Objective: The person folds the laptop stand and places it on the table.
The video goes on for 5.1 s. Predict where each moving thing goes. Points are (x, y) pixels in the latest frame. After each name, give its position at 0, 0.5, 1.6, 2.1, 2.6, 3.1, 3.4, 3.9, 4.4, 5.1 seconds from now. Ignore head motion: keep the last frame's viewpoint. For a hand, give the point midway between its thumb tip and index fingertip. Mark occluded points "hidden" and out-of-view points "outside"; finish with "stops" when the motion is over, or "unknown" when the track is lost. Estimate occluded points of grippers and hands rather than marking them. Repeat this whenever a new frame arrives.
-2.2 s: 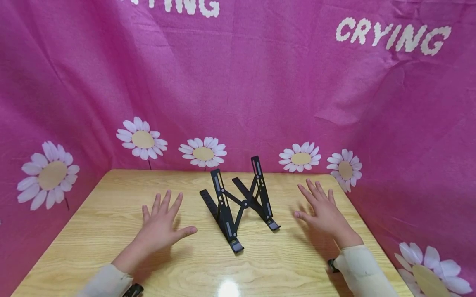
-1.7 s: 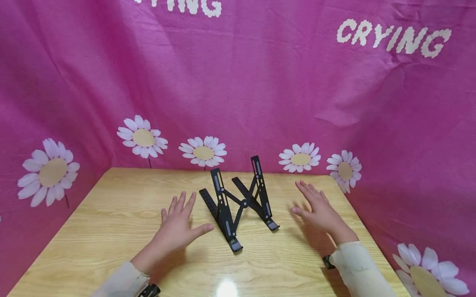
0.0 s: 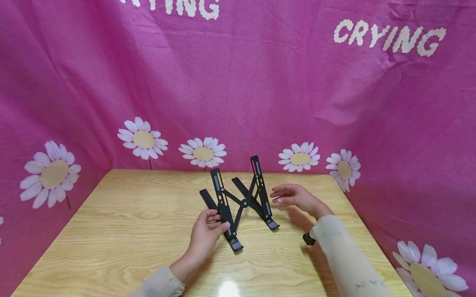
black folding laptop stand: (244, 203) (244, 203) (242, 203) (241, 204) (239, 204) (238, 204) (237, 204) stops
left hand: (227, 214) (228, 215) (225, 215) (223, 213) (220, 209) (219, 208) (216, 207) stops
right hand: (276, 194) (269, 196) (268, 200) (266, 201) (265, 204) (265, 204) (265, 206) (264, 207) stops

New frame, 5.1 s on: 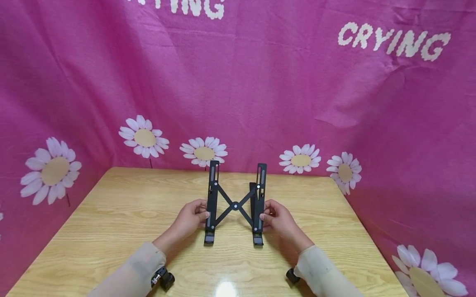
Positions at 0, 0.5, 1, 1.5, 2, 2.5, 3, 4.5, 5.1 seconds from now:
left hand: (214, 207) (219, 208) (219, 207) (220, 207) (224, 208) (226, 207) (227, 207) (234, 208) (232, 221)
right hand: (262, 210) (262, 210) (256, 209) (252, 209) (251, 208) (249, 208) (244, 207) (245, 209) (256, 176)

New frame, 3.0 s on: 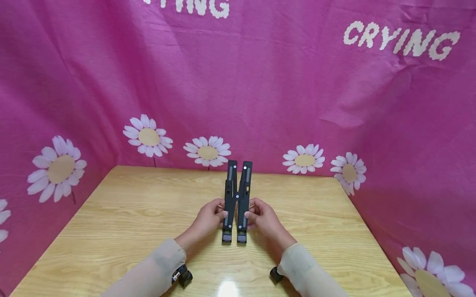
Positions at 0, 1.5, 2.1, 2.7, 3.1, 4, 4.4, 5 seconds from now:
black folding laptop stand: (237, 199) (241, 199) (241, 199) (240, 199) (243, 199) (246, 199) stops
left hand: (231, 207) (237, 207) (235, 221) (235, 225) (237, 224) (240, 225) (236, 221) (230, 221)
right hand: (248, 207) (248, 209) (259, 176) (253, 167) (256, 169) (260, 168) (265, 170) (269, 170)

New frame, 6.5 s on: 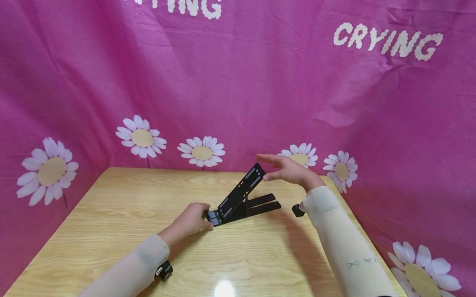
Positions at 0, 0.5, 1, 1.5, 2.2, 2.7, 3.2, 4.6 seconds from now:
left hand: (217, 214) (214, 213) (211, 211) (227, 192) (252, 174) (260, 173) (260, 173) (257, 176)
right hand: (261, 167) (259, 171) (256, 173) (263, 181) (269, 200) (271, 204) (271, 204) (273, 212)

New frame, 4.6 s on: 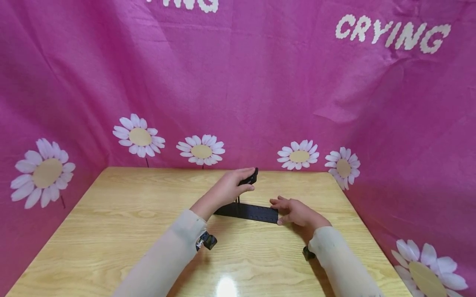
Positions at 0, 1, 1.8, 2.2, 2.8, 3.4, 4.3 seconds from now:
left hand: (258, 175) (256, 174) (253, 174) (252, 175) (251, 176) (245, 177) (234, 178)
right hand: (274, 211) (273, 216) (270, 222) (269, 219) (263, 230) (254, 228) (246, 225)

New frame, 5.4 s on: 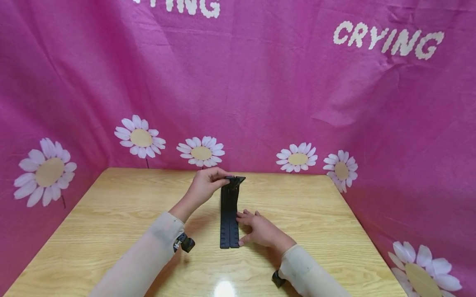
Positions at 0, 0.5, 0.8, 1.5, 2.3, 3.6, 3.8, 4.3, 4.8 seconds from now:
left hand: (234, 177) (233, 177) (230, 178) (227, 192) (229, 200) (230, 197) (230, 195) (230, 190) (231, 188)
right hand: (240, 227) (240, 217) (242, 209) (242, 197) (238, 201) (239, 201) (239, 199) (239, 195) (239, 191)

